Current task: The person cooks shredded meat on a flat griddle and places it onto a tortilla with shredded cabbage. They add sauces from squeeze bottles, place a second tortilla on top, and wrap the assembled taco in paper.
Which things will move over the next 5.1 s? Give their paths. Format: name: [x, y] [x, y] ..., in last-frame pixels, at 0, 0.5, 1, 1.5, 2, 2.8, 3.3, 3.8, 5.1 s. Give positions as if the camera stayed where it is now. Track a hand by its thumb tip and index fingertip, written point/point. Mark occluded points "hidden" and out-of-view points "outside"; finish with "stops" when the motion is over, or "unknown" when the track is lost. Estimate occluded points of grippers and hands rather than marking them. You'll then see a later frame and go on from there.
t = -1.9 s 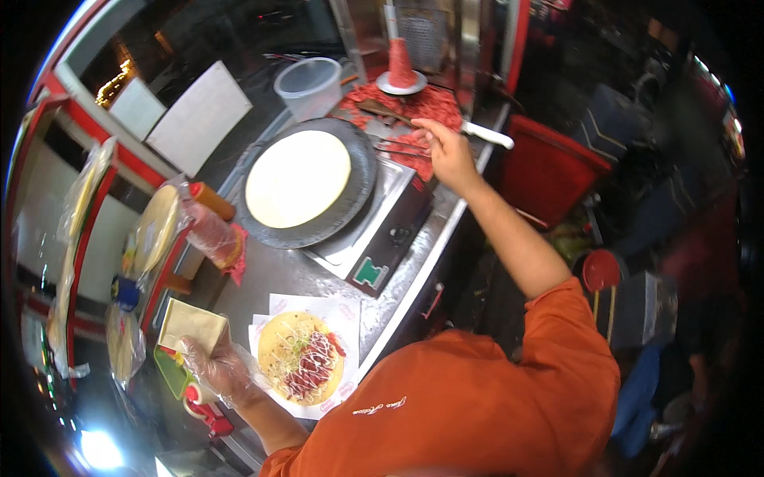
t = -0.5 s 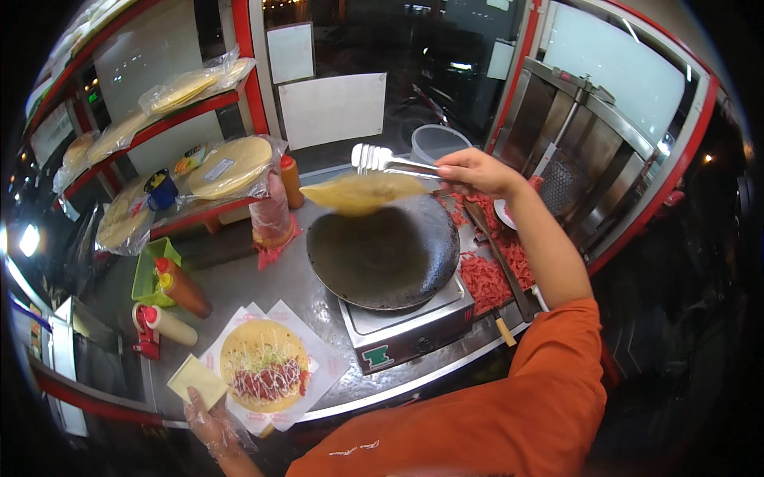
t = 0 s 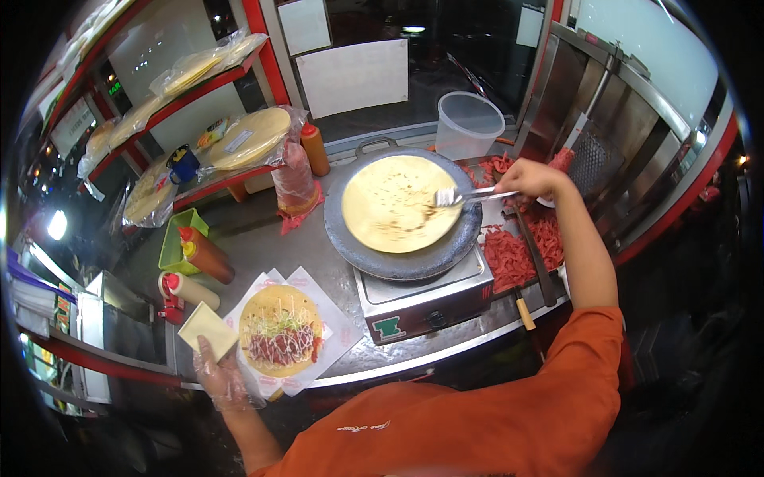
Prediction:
metal tongs: [469, 196] [453, 194] [504, 253] stops
cheese slice: [208, 332] [217, 324] [213, 302] [240, 247] [235, 236] [266, 324] [235, 340] [263, 330] [292, 348]
clear plastic cheese wrapper: [208, 332] [217, 324] [212, 300] [229, 238] [224, 226] [268, 321] [237, 338] [263, 332] [293, 347]
left hand: [197, 339]/[204, 327] [204, 329]/[210, 319] [201, 305]/[210, 292] [225, 241]/[232, 232] [220, 227]/[231, 222] [244, 318]/[262, 305] [228, 335]/[244, 328] [257, 335]/[270, 328] [297, 346]/[305, 337]
right hand: [488, 190]/[493, 200] [487, 207]/[492, 195] [475, 281]/[483, 273] [424, 318]/[433, 312] [424, 315]/[432, 314] [286, 327]/[289, 310] [257, 343]/[252, 336] [291, 332]/[300, 334] [298, 340]/[294, 346]

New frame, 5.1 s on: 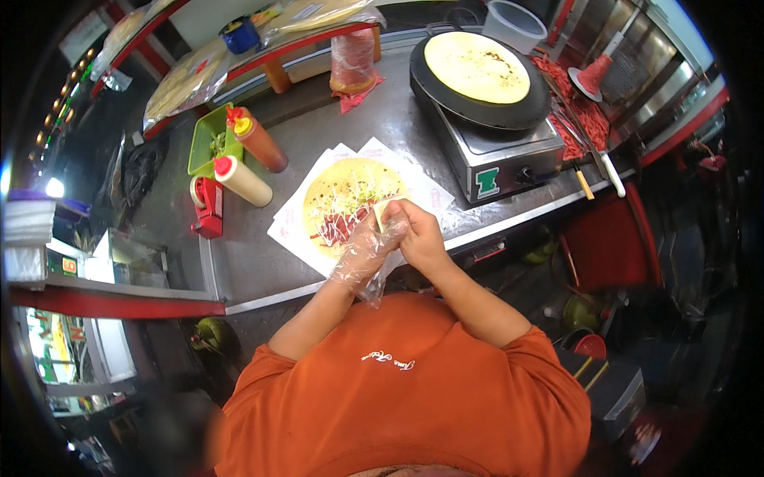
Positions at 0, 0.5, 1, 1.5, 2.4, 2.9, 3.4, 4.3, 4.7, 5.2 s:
cheese slice: [386, 216] [354, 188] [385, 183] [344, 184] [331, 208] [334, 225] stops
clear plastic cheese wrapper: [386, 216] [408, 163] [438, 181] [409, 175] [380, 191] hidden hidden hidden hidden hidden
mayonnaise squeeze bottle with red cap: [243, 181] [243, 181] [243, 181] [243, 181] [243, 181] [243, 181] [275, 189] [357, 171] [496, 123] [406, 171]
left hand: [391, 213]/[392, 207] [354, 188]/[356, 181] [365, 185]/[355, 169] [317, 172]/[341, 158] [315, 197]/[331, 188] [232, 221]/[209, 200] [304, 201]/[266, 169] [316, 294]/[309, 275] [303, 302]/[298, 288] [296, 295]/[294, 282]
right hand: [400, 200]/[389, 213] [471, 143]/[451, 131] [418, 174]/[393, 165] [409, 178]/[387, 169] [409, 174]/[392, 162] [440, 294]/[434, 296] [411, 223]/[376, 218] [342, 190]/[347, 170] [511, 112]/[516, 86] [379, 183]/[389, 159]

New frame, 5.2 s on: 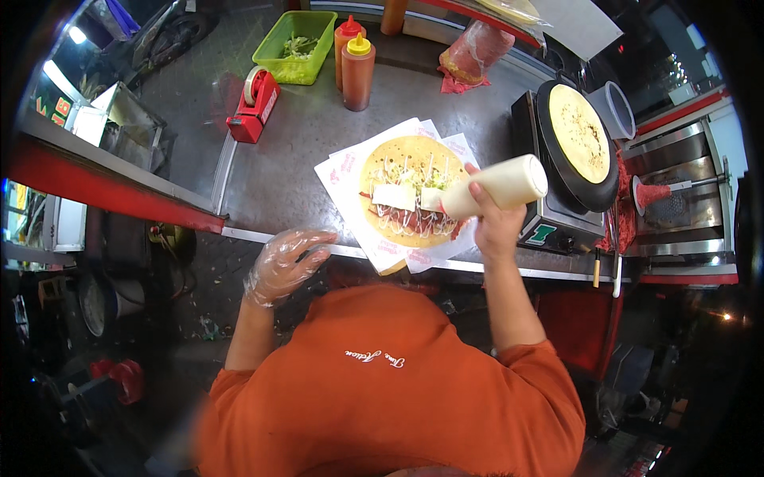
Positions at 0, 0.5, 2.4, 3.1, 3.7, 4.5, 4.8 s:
metal tongs: hidden hidden [640, 190] [631, 159] [627, 174] hidden hidden
large plain toasted tortilla: [579, 132] [579, 132] [579, 132] [553, 142] [552, 136] [576, 135] [576, 135]
mayonnaise squeeze bottle with red cap: [493, 188] [468, 161] [316, 109] stops
left hand: [328, 253]/[331, 237] [330, 260]/[331, 246] [299, 145]/[261, 126] [319, 193]/[307, 182] [334, 191]/[323, 189] [360, 210]/[371, 198] [374, 208]/[377, 196]
right hand: [464, 185]/[483, 167] [460, 155]/[477, 142] [628, 199]/[622, 205] [619, 157]/[617, 163] [623, 173]/[626, 185] [494, 188]/[492, 168] [410, 128]/[423, 115]

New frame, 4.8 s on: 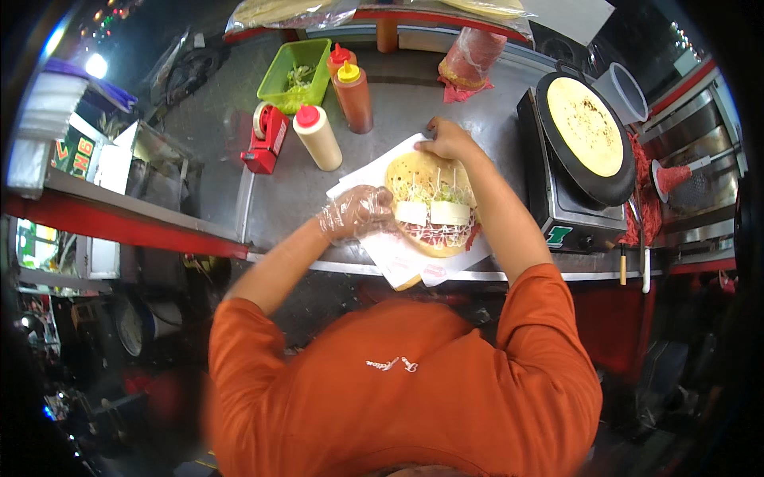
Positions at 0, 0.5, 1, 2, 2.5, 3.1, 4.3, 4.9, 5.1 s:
tortilla filled with meat and cabbage: [431, 204] [417, 192] [430, 210] [432, 234] hidden hidden hidden hidden hidden
white printed wrapping paper: [418, 211] [427, 216] [427, 216] [425, 213] [427, 202] [441, 203] [425, 213] [432, 200] [411, 195]
left hand: [389, 226]/[391, 214] [397, 218]/[410, 204] [407, 225]/[404, 202] [392, 254]/[412, 238] [417, 196]/[399, 204] [411, 212]/[410, 187] [375, 230]/[370, 217] [405, 223]/[401, 194] [395, 226]/[394, 199]
right hand: [418, 143]/[430, 128] [424, 179]/[429, 177] [451, 155]/[451, 150] [416, 267]/[414, 264] [431, 213]/[436, 208] [440, 219]/[441, 209] [418, 193]/[415, 179] [419, 215]/[414, 198] [385, 197]/[379, 181]

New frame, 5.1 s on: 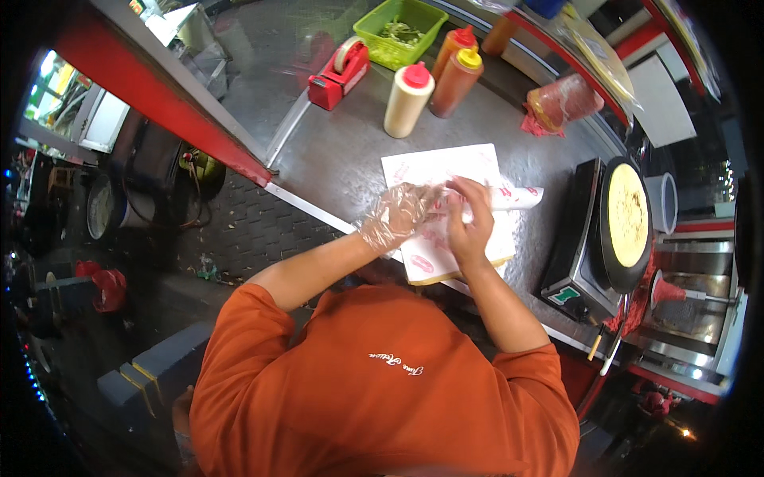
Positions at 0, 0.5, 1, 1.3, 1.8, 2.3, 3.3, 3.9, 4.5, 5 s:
white printed wrapping paper: [468, 199] [471, 201] [473, 204] [476, 205] [473, 205] [477, 207] [498, 188] [505, 150] [485, 184] [480, 190]
left hand: [427, 217]/[439, 192] [436, 233]/[452, 202] [421, 217]/[437, 193] [428, 218]/[447, 201] [423, 213]/[425, 191] [441, 219]/[451, 175] [491, 214]/[495, 163] [474, 158]/[481, 150] [450, 228]/[455, 212] [441, 236]/[447, 219]
right hand: [443, 190]/[446, 172] [314, 90]/[316, 95] [455, 208]/[461, 226] [453, 200]/[453, 223] [304, 87]/[305, 90] [479, 239]/[474, 241] [477, 203]/[499, 168] [523, 187]/[524, 189] [329, 95]/[333, 97] [330, 155]/[333, 154]

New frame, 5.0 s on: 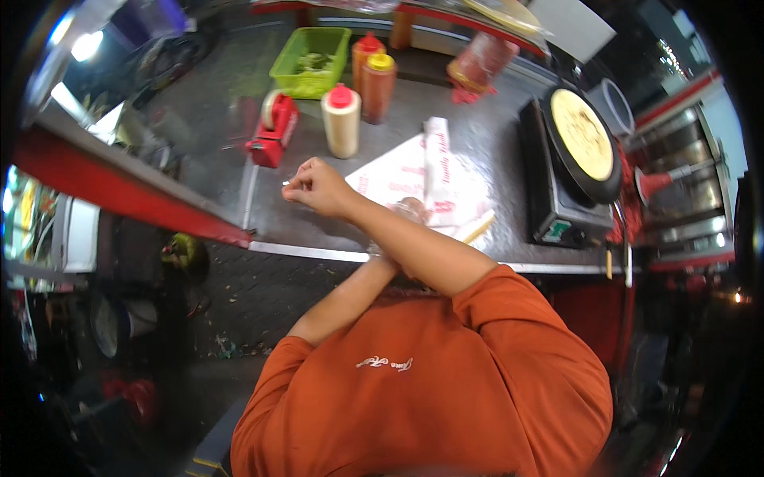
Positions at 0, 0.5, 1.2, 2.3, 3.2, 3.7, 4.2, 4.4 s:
metal tongs: hidden hidden hidden hidden [629, 158] [624, 103] [602, 150] [623, 154]
large plain toasted tortilla: [581, 134] [581, 134] [581, 134] [581, 134] [581, 134] [597, 118] [577, 128] [576, 129]
white printed wrapping paper: [439, 173] [430, 170] [421, 106] stops
left hand: [422, 229]/[421, 212] [410, 213]/[402, 213] [433, 247]/[430, 229] [391, 186]/[374, 175] [520, 296]/[514, 290] [492, 303]/[489, 294] [300, 171]/[262, 163] [327, 153]/[303, 133]
right hand: [294, 198]/[296, 195] [431, 180]/[444, 155] [425, 203]/[425, 192] [459, 204]/[457, 190] [637, 171]/[631, 183] [641, 125]/[634, 129] [609, 167]/[609, 160] [629, 172]/[622, 182]

